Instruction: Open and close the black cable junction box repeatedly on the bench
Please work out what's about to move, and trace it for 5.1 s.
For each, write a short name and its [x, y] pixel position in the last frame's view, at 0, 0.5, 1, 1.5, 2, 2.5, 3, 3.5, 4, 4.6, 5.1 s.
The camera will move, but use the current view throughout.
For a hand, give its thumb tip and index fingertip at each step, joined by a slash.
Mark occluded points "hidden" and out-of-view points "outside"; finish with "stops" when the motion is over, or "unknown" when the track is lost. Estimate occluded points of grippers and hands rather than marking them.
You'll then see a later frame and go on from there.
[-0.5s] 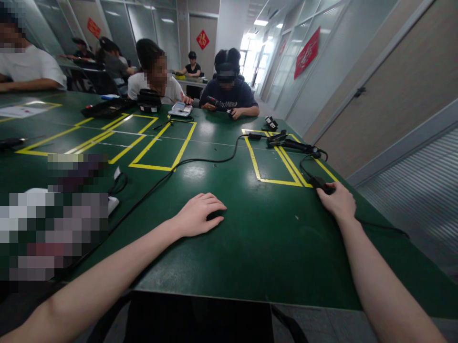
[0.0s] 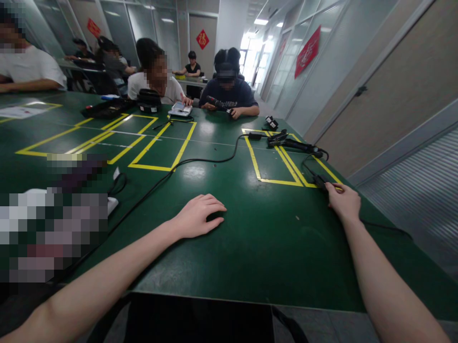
black junction box base shell: [323, 185] [325, 187] [326, 189] [326, 188] [323, 187] [324, 189] [288, 207] [234, 236] [236, 235] [234, 230] [231, 218]
black junction box lid: [324, 182] [329, 184] [334, 186] [332, 185] [332, 183] [333, 185] [292, 197] [233, 213] [232, 202] [230, 199] [233, 194]
black power cable with inline circuit board: [325, 186] [327, 187] [329, 189] [330, 186] [329, 187] [337, 188] [294, 204] [234, 226] [233, 215] [231, 216] [229, 205]
left hand: [223, 219]/[227, 214] [223, 219]/[226, 215] [223, 219]/[226, 216] [223, 219]/[225, 216] [222, 220]/[225, 217] [223, 220]/[225, 217] [223, 219]/[225, 216] [231, 235]/[230, 221] [228, 226]/[233, 202] [223, 221]/[228, 207] [222, 209]/[227, 202]

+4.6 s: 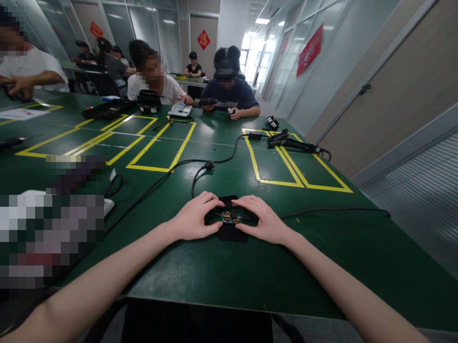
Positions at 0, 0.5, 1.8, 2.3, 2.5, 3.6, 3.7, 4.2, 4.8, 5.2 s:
black junction box base shell: [232, 232] [229, 221] [230, 221] [230, 221] [230, 221] [231, 212] stops
black power cable with inline circuit board: [229, 218] [227, 207] [232, 200] [231, 207] stops
left hand: [220, 223]/[226, 209] [220, 210]/[225, 204] [212, 197]/[211, 201] [212, 201]/[211, 207] [212, 203]/[210, 209] [212, 206]/[209, 207] [212, 206]/[209, 207] [211, 207]/[211, 207] [213, 206]/[213, 206] [214, 208]/[214, 209]
right hand: [236, 226]/[228, 204] [233, 212]/[228, 205] [253, 201]/[253, 206] [255, 203]/[259, 216] [254, 205]/[260, 218] [252, 207]/[253, 212] [252, 207]/[253, 212] [251, 209]/[243, 207] [248, 210]/[241, 210] [247, 214]/[246, 217]

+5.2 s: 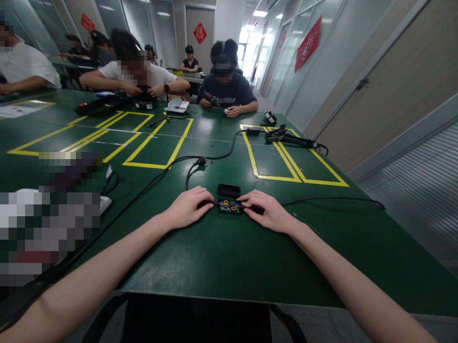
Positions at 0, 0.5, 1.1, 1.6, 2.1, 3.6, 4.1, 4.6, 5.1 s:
black junction box lid: [229, 191] [229, 191] [229, 191] [229, 190] [231, 195] [229, 206] [232, 212] stops
black power cable with inline circuit board: [229, 206] [230, 206] [230, 207] [230, 206] [230, 210] stops
left hand: [212, 204]/[213, 205] [212, 205]/[215, 204] [215, 207]/[220, 206] [219, 211]/[222, 191] [219, 215]/[224, 200] [219, 215]/[225, 203] [224, 221]/[227, 209] [227, 219]/[230, 206] [226, 215]/[232, 204]
right hand: [245, 209]/[244, 212] [241, 214]/[238, 206] [244, 209]/[242, 214] [243, 200]/[235, 189] [243, 201]/[238, 198] [240, 215]/[236, 210] [237, 220]/[227, 210] [232, 222]/[228, 209] [237, 212]/[230, 201]

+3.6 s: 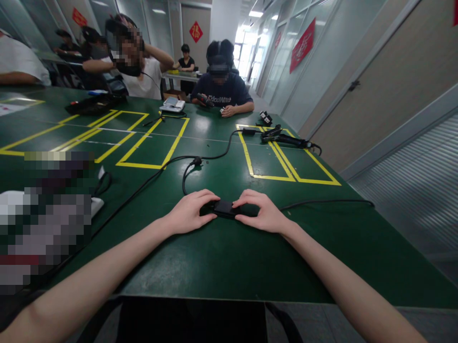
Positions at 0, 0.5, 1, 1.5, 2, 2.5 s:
right hand: [235, 215]/[232, 210] [233, 220]/[223, 210] [227, 222]/[224, 209] [232, 212]/[226, 201] [233, 217]/[228, 204] [229, 222]/[221, 202]

